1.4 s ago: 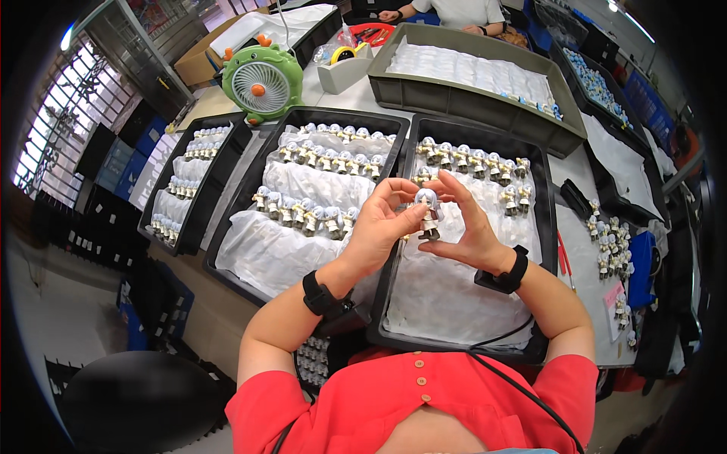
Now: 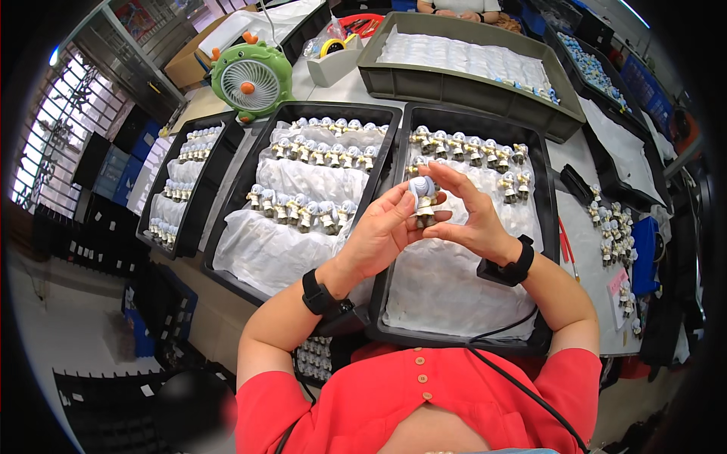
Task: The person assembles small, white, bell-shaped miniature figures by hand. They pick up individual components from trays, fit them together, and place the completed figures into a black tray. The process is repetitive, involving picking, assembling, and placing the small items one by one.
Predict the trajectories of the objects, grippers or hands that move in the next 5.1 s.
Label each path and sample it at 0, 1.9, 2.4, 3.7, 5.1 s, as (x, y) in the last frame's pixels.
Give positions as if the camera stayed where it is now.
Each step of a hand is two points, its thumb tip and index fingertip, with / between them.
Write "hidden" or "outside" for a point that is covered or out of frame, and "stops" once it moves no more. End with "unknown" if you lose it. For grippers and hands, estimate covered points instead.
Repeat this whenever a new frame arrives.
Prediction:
white figurine with pale blue hair: (424, 201) (263, 251) (296, 280) hidden hidden
left hand: (411, 191)/(432, 180) (268, 245)/(267, 221) (302, 284)/(297, 263) (409, 232)/(416, 226) (406, 232)/(416, 228)
right hand: (428, 233)/(433, 163) (393, 222)/(388, 204) (441, 193)/(435, 175) (398, 243)/(398, 230) (404, 251)/(420, 240)

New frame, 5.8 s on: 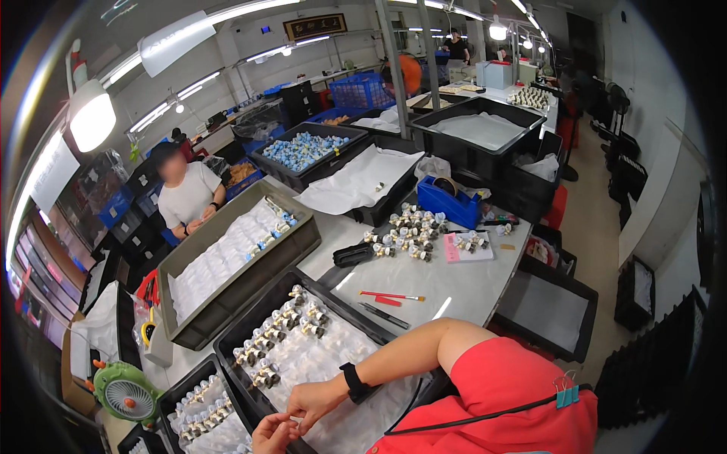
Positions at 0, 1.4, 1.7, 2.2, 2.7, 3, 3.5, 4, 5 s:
left hand: (285, 422)/(289, 415) (314, 437)/(307, 424) (310, 436)/(304, 420) (314, 441)/(307, 426) (316, 443)/(306, 419) (313, 436)/(302, 431) (293, 421)/(289, 406) (311, 418)/(292, 396) (341, 426)/(331, 405)
right hand: (305, 431)/(307, 415) (311, 450)/(259, 422) (307, 445)/(257, 416) (310, 446)/(256, 417) (315, 449)/(257, 418) (309, 439)/(253, 407) (294, 417)/(250, 383) (293, 409)/(262, 384) (312, 415)/(300, 392)

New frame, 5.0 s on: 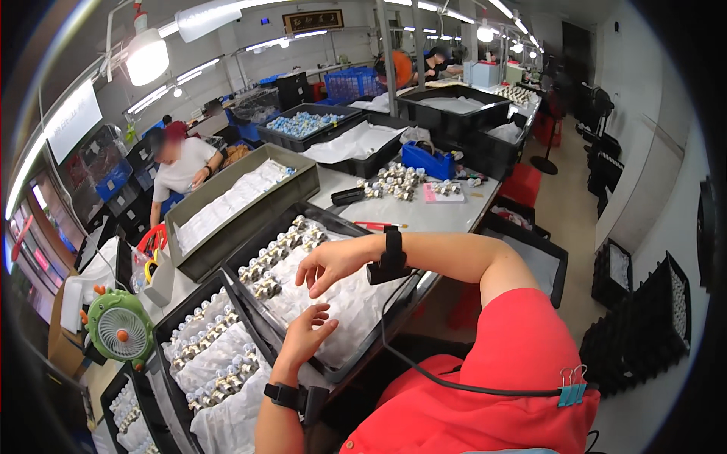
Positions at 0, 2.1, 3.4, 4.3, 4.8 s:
white figurine with pale blue hair: (311, 244) (311, 244) (299, 244) (271, 303) (271, 304)
left hand: (337, 323)/(327, 309) (357, 225)/(343, 198) (310, 308)/(312, 303) (258, 312)/(267, 303) (270, 314)/(263, 303)
right hand: (314, 296)/(302, 284) (568, 143)/(583, 114) (303, 256)/(296, 250) (270, 305)/(255, 300) (285, 319)/(257, 295)

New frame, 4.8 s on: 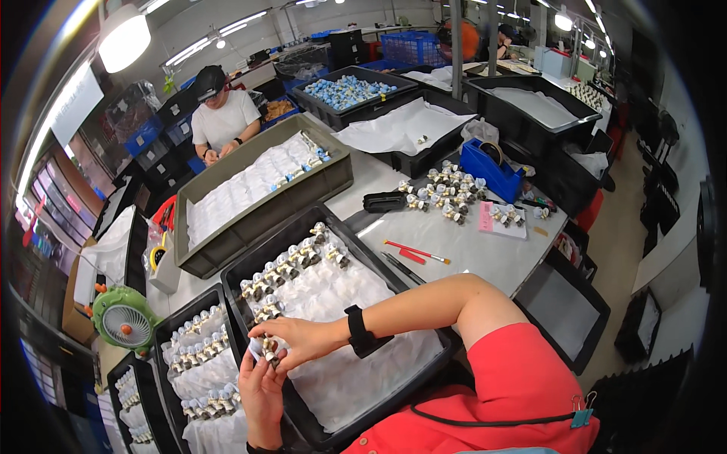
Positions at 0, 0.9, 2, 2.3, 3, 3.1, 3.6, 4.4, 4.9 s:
white figurine with pale blue hair: (266, 350) (271, 343) (268, 352) (267, 349) (270, 351) (271, 352) (228, 426) (259, 449) hidden
left hand: (263, 361)/(259, 340) (270, 350)/(261, 330) (252, 348)/(269, 327) (250, 347)/(269, 326) (257, 346)/(272, 330) (263, 345)/(272, 330) (240, 423)/(229, 409) (260, 452)/(254, 437) (264, 439)/(251, 411)
right hand: (280, 369)/(253, 334) (293, 360)/(263, 323) (296, 363)/(254, 319) (295, 362)/(255, 321) (296, 361)/(261, 329) (297, 361)/(261, 331) (291, 352)/(252, 315) (299, 358)/(267, 339) (357, 261)/(343, 242)

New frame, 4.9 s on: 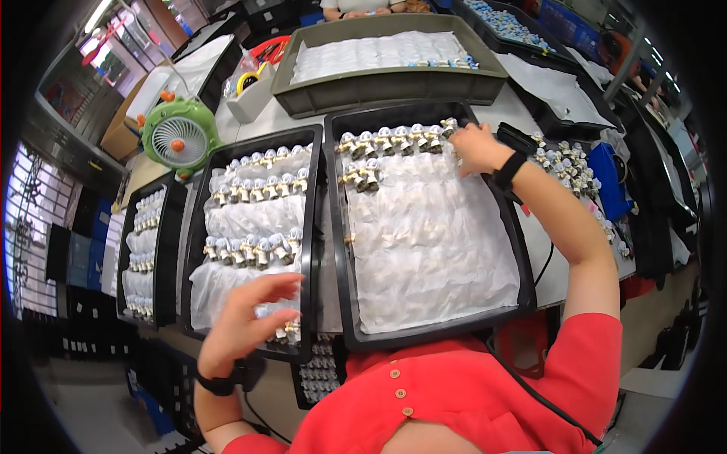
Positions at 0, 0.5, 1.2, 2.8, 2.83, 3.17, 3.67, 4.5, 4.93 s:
white figurine with pale blue hair: (459, 157) (417, 147) (354, 213) (350, 212) (350, 212) (349, 217) (348, 214) stops
left hand: (296, 317)/(297, 278) (371, 250)/(369, 208) (372, 223)/(358, 192) (335, 206)/(346, 191) (341, 207)/(349, 191) (349, 210)/(365, 192) (334, 202)/(359, 191) (326, 200)/(354, 188) (331, 202)/(353, 188)
right hand: (464, 174)/(458, 149) (415, 176)/(406, 140) (370, 249)/(342, 189) (370, 238)/(354, 174) (369, 237)/(352, 177) (364, 244)/(348, 183) (364, 243)/(349, 184) (363, 235)/(352, 186) (365, 236)/(354, 187)

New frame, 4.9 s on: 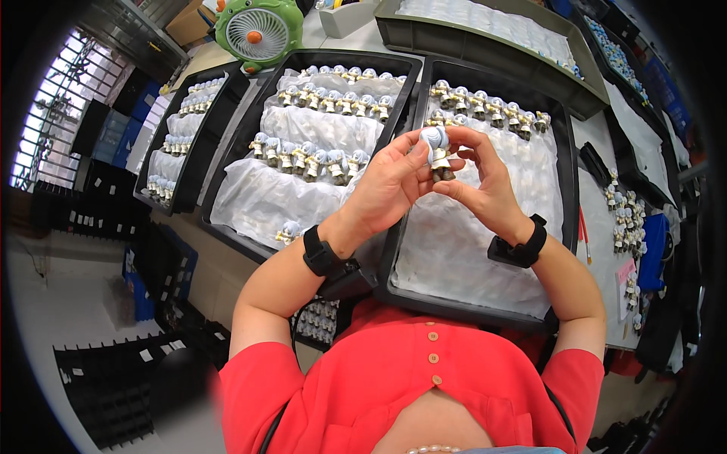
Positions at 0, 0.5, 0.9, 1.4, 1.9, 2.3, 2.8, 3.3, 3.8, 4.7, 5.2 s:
white figurine with pale blue hair: (437, 153) (320, 171) (269, 223) (278, 228) (274, 226) stops
white figurine with pale blue hair: (459, 120) (459, 120) (459, 120) (459, 120) (459, 120) (462, 127) (437, 139) (438, 149) (444, 152) (439, 152) (431, 145)
left hand: (422, 137)/(445, 134) (342, 167)/(349, 141) (280, 238)/(279, 213) (280, 234)/(274, 215) (373, 207)/(386, 173) (437, 167)/(443, 149) (438, 158)/(427, 112) (427, 147)/(431, 125) (440, 160)/(445, 138) (430, 145)/(447, 136) (423, 142)/(438, 131)
right hand: (440, 187)/(449, 134) (448, 181)/(450, 129) (444, 178)/(437, 154) (448, 176)/(439, 151) (467, 139)/(469, 119) (457, 148)/(463, 110) (441, 175)/(446, 115) (440, 183)/(459, 113) (435, 188)/(456, 121) (434, 194)/(464, 103) (439, 177)/(459, 152)

